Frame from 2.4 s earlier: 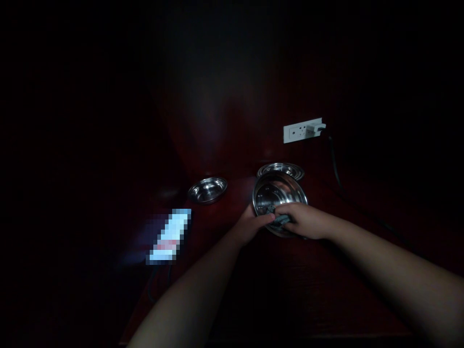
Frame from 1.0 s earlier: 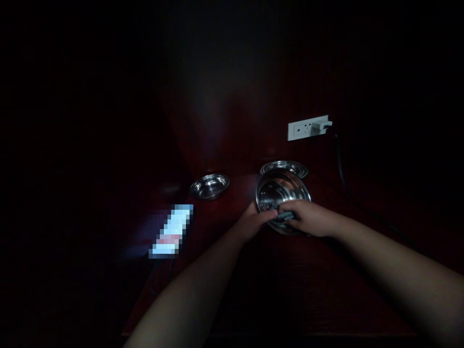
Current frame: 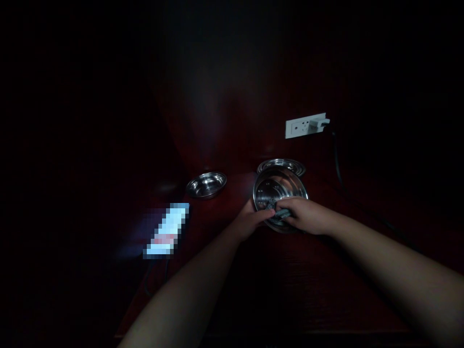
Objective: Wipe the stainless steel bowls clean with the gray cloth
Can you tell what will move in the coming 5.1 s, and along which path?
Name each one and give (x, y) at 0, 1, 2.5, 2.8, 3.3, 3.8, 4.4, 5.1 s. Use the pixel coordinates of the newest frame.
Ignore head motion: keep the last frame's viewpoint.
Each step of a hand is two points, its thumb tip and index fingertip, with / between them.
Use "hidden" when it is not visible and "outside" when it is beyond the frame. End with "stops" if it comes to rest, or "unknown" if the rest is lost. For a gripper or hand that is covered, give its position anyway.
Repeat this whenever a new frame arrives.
right hand: (286, 217)/(279, 219) (281, 221)/(274, 220) (288, 217)/(282, 216) (292, 212)/(286, 212) (286, 219)/(282, 217) (280, 216)/(278, 217) (286, 214)/(283, 214) (281, 220)/(275, 218)

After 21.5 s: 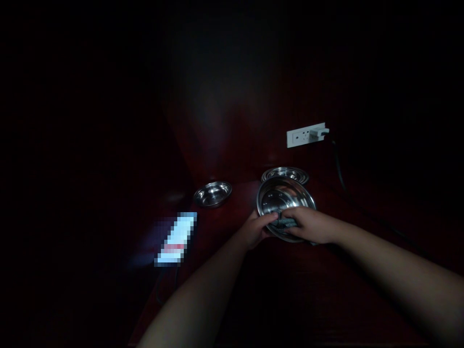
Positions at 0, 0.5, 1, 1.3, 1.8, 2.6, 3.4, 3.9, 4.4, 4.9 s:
right hand: (286, 231)/(281, 227) (286, 230)/(281, 227) (288, 228)/(285, 225) (288, 229)/(283, 226) (287, 230)/(280, 226) (286, 230)/(280, 227) (289, 228)/(285, 225) (288, 229)/(285, 227) (290, 224)/(289, 222) (289, 229)/(286, 228)

